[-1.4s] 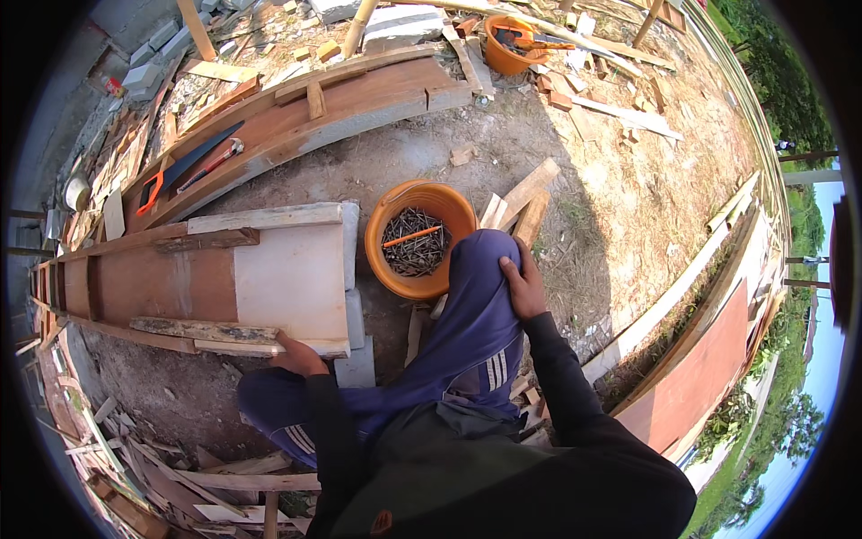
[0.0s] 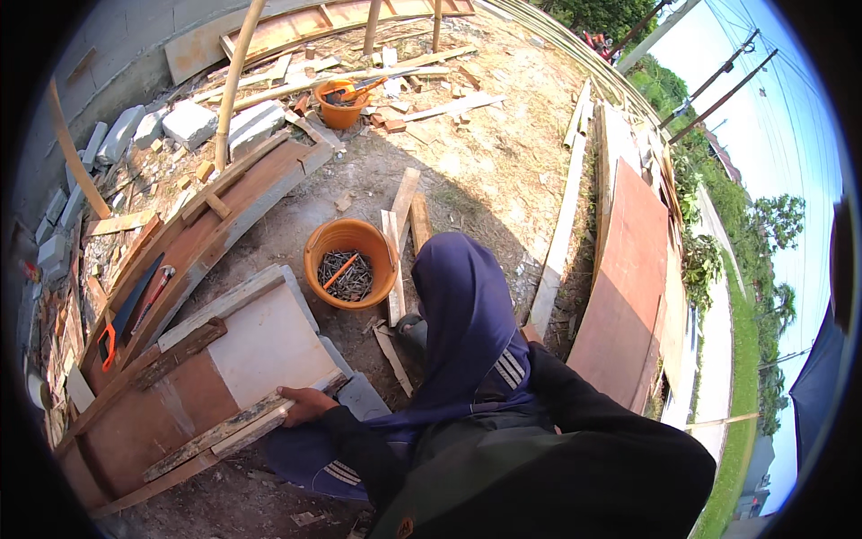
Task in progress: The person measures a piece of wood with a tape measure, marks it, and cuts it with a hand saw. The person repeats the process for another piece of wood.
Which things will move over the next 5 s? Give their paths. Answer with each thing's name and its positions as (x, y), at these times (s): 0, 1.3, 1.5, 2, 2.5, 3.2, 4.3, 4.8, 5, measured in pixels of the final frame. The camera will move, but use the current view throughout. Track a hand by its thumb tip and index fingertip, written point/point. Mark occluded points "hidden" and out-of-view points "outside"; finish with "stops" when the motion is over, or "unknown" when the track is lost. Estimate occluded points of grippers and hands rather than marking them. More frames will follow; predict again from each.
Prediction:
green and black tape measure: hidden hidden hidden (335, 99) (332, 106) (336, 185) (365, 242) (343, 346) (378, 412)
thick tan wood block: (420, 226) (420, 202) stops
left hand: (279, 386)/(287, 411) (268, 407)/(276, 431) (267, 425)/(275, 445) (278, 447)/(280, 463) (268, 448)/(269, 465) (357, 196)/(313, 178) (384, 255)/(368, 223) (257, 287)/(264, 292) (152, 289)/(160, 292)

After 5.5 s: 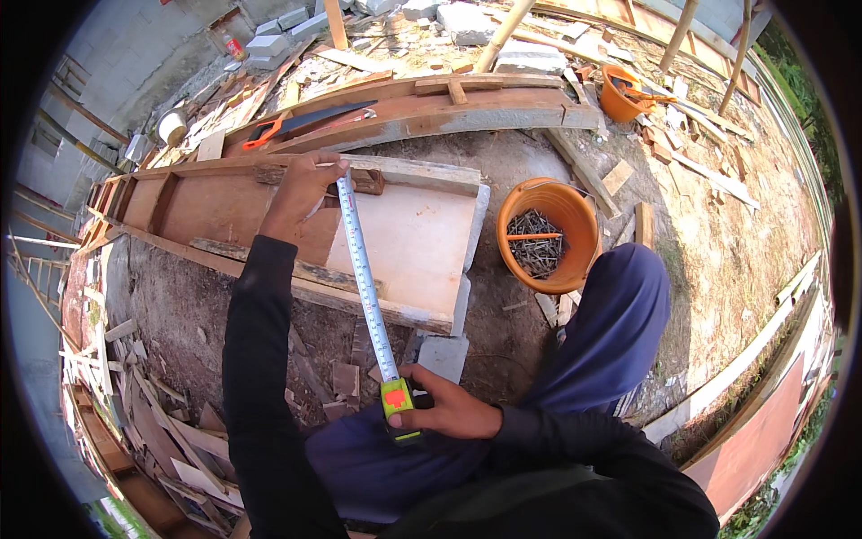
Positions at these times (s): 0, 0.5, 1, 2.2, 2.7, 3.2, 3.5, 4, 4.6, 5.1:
green and black tape measure: (399, 406) (418, 390) (426, 365) (404, 397) (409, 393) (413, 394) stops
left hand: (343, 159)/(344, 160) (393, 226)/(384, 231) (439, 251)/(436, 263) (449, 237)/(445, 245) (449, 234)/(446, 241) stops
right hand: (391, 420)/(388, 378) (411, 381)/(401, 367) (424, 357)/(419, 343) (400, 406)/(397, 377) (404, 397)/(400, 370) (405, 401)/(406, 374) stops

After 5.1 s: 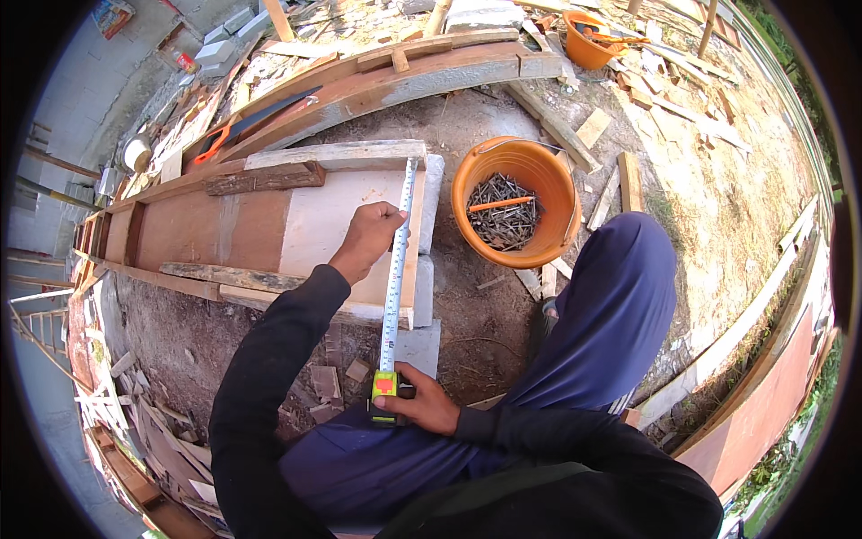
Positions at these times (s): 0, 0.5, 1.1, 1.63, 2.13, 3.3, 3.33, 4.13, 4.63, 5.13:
green and black tape measure: (385, 395) (390, 387) (404, 365) (391, 373) (318, 398) (312, 387) (310, 390) (259, 404) (251, 404) (251, 398)
left hand: (405, 212)/(406, 223) (415, 238)/(415, 255) (415, 315)/(412, 310) (379, 302)/(383, 310) (268, 237)/(276, 249) (307, 373)/(314, 364) (305, 373)/(311, 365) (239, 369)/(263, 382) (229, 363)/(258, 382) (230, 361)/(258, 376)
right hand: (377, 401)/(379, 371) (385, 379)/(385, 352) (397, 367)/(399, 331) (383, 390)/(383, 345) (322, 416)/(320, 372) (319, 401)/(325, 355) (324, 399)/(330, 356) (406, 396)/(409, 381) stops

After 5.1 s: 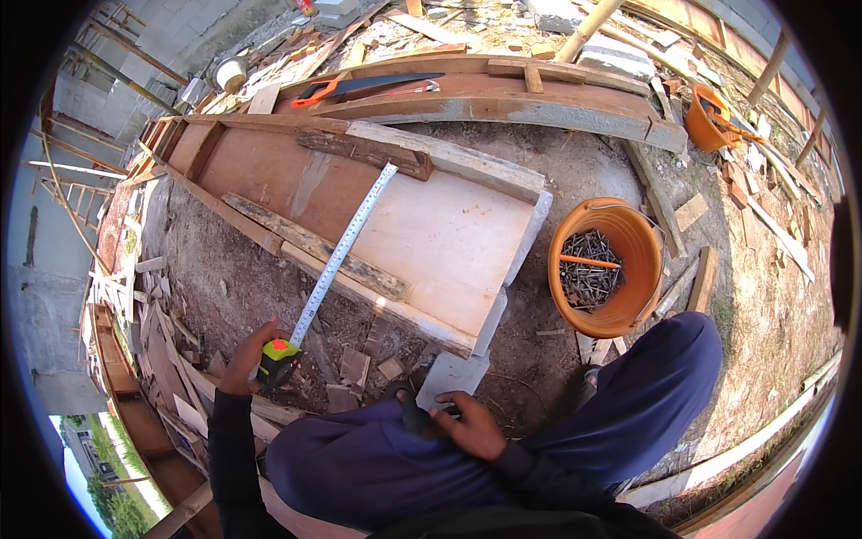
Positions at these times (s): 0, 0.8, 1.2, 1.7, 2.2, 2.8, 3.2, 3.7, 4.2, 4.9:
green and black tape measure: (277, 362) (269, 354) (268, 353) (267, 354) (262, 353) (321, 282) (371, 251) (357, 243) (349, 243) (348, 240)
orange bucket of nails: (605, 267) (605, 267) (605, 267) (605, 267) (605, 267) (605, 267) (605, 267) (610, 275) (740, 372) (727, 413)
left hand: (269, 319)/(292, 344) (264, 309)/(284, 335) (261, 306)/(282, 334) (260, 306)/(280, 335) (261, 319)/(250, 304) (334, 294)/(323, 246) (379, 262)/(379, 225) (368, 247)/(366, 222) (361, 242)/(357, 219) (363, 241)/(357, 219)
right hand: (432, 412)/(440, 400) (432, 410)/(440, 398) (432, 410)/(439, 397) (430, 410)/(439, 397) (428, 408)/(436, 397) (707, 405)/(720, 377) (628, 321)/(629, 321) (606, 332)/(605, 333) (724, 416)/(723, 411) (686, 386)/(680, 384)

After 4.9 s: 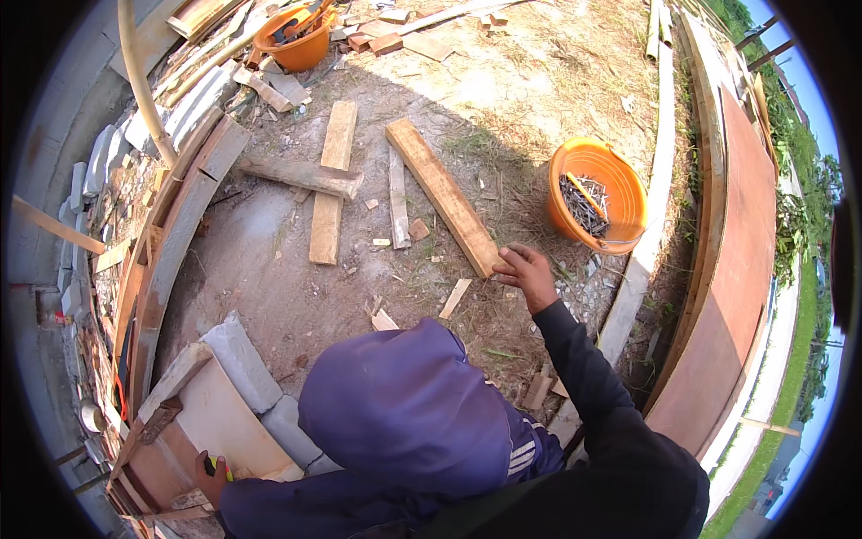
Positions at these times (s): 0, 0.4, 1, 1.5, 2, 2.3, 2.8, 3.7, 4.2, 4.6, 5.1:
green and black tape measure: (215, 469) (217, 474) (273, 528) (270, 521) (252, 515) (253, 515) (250, 513) (248, 510) (247, 514) (255, 513) (222, 517)
weathered grey wood piece: (300, 174) (300, 174) (300, 174) (300, 174) (300, 174) (300, 174) (319, 185) (340, 201) (309, 257) (255, 381) (220, 416)
flat pale wood plank: (333, 182) (333, 182) (333, 182) (333, 182) (309, 201) (305, 199) (291, 229) stops
left hand: (219, 461)/(205, 453) (215, 465)/(200, 459) (250, 532)/(259, 511) (247, 522)/(252, 503) (227, 507)/(242, 503) (227, 508)/(243, 501) (227, 508)/(240, 500) (231, 507)/(235, 498) (226, 510)/(240, 503) (243, 514)/(244, 506) (199, 511)/(204, 494)
right hand: (508, 247)/(510, 242) (356, 270)/(363, 236) (309, 374)/(307, 365) (333, 292)/(339, 277) (314, 237)/(342, 190) (335, 245)/(353, 207) (376, 221)/(388, 176) (386, 209)/(371, 224) (393, 301)/(380, 273) (334, 348)/(299, 346) (270, 391)/(232, 366)

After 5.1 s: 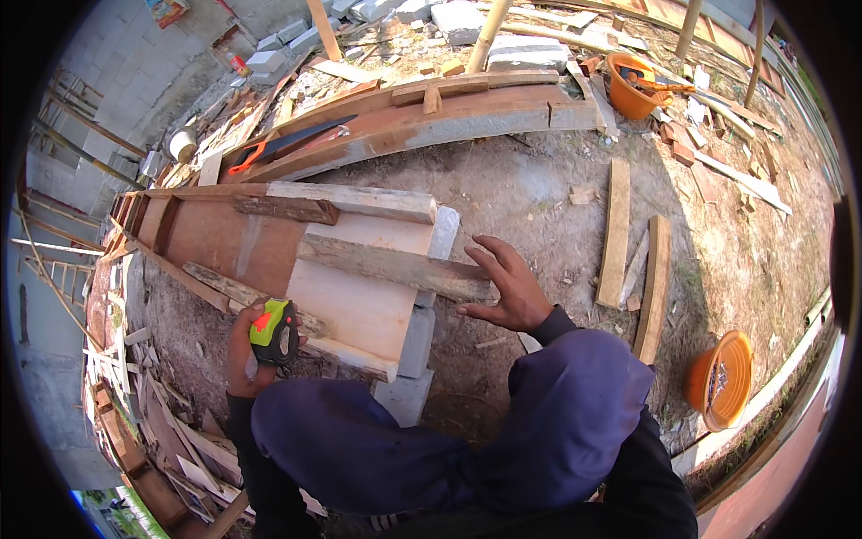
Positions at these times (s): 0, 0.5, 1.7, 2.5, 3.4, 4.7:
green and black tape measure: (273, 331) (449, 184) (557, 190) (548, 198) (490, 236) (583, 286)
weathered grey wood piece: (397, 268) (408, 273) (398, 269) (414, 277) (370, 268) (370, 268)
left hand: (258, 304)/(282, 299) (452, 134)/(456, 143) (426, 289)/(438, 258) (436, 295)/(447, 264) (409, 256)/(418, 225) (303, 245)/(299, 253)
right hand: (469, 299)/(469, 252) (445, 230)/(456, 164) (580, 152)/(548, 158) (565, 159)/(539, 167) (471, 234)/(473, 201) (574, 304)/(573, 278)

